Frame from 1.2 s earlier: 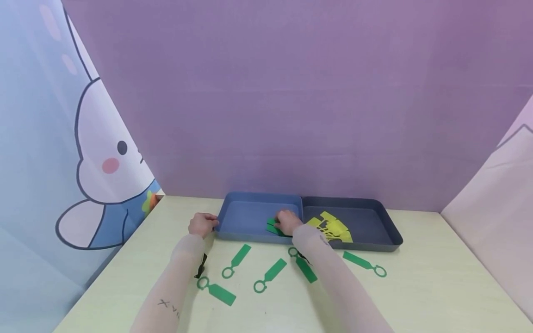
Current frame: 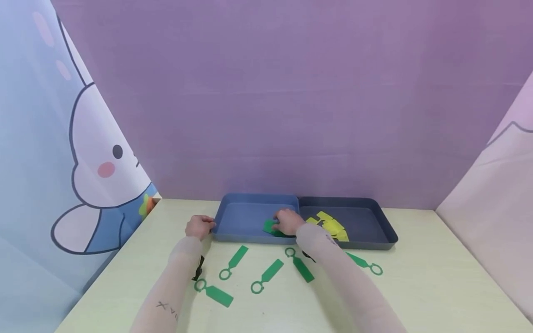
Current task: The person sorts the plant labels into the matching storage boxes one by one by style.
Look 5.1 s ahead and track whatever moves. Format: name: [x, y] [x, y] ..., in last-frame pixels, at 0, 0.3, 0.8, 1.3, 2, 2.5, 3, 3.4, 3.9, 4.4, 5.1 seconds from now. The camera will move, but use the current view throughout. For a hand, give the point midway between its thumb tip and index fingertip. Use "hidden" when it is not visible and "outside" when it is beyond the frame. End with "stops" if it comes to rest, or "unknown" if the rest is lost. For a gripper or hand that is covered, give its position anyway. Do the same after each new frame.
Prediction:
green ring plant label: [362, 263] [362, 263] [362, 263] [362, 263] [355, 256] [354, 258] [353, 257] [353, 259] [351, 262] [337, 258] [309, 224]
right hand: [269, 224] [273, 225] [288, 224] [316, 238] [348, 257] [348, 259] [348, 260] [350, 264] [348, 267] [335, 263] [304, 227]

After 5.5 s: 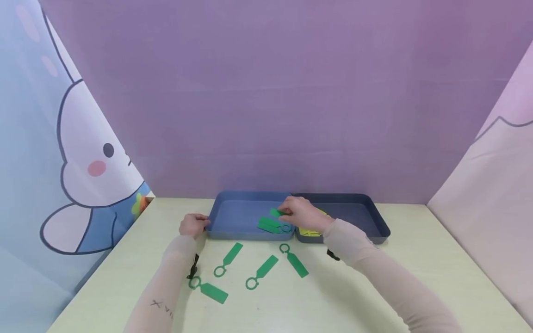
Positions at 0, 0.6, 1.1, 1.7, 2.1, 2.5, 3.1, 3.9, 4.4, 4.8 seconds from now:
green ring plant label: [281, 214] [260, 220] [256, 225] [258, 229] [259, 229] [258, 230] [259, 229] [267, 230] stops
right hand: [277, 220] [254, 222] [252, 230] [256, 232] [257, 231] [257, 232] [256, 231] [264, 226] [276, 236] [284, 250]

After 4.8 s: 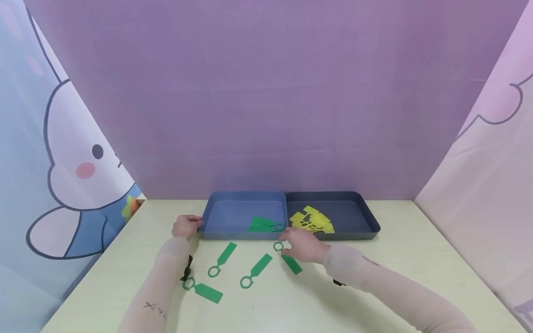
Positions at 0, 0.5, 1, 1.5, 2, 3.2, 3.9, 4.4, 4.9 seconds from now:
green ring plant label: [288, 260] [288, 257] [288, 259] [289, 258] [289, 261] [283, 249] [272, 228] [269, 216] [266, 212]
right hand: [278, 248] [283, 258] [283, 261] [284, 263] [284, 263] [276, 249] [265, 229] [258, 216] [257, 211]

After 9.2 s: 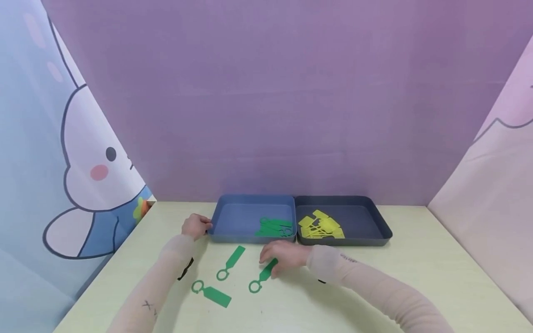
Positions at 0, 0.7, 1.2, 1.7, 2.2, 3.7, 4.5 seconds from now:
green ring plant label: [266, 274] [265, 274] [266, 274] [269, 273] [269, 272] [277, 214] [277, 207]
right hand: [263, 271] [264, 275] [267, 277] [270, 278] [271, 275] [271, 215] [273, 212]

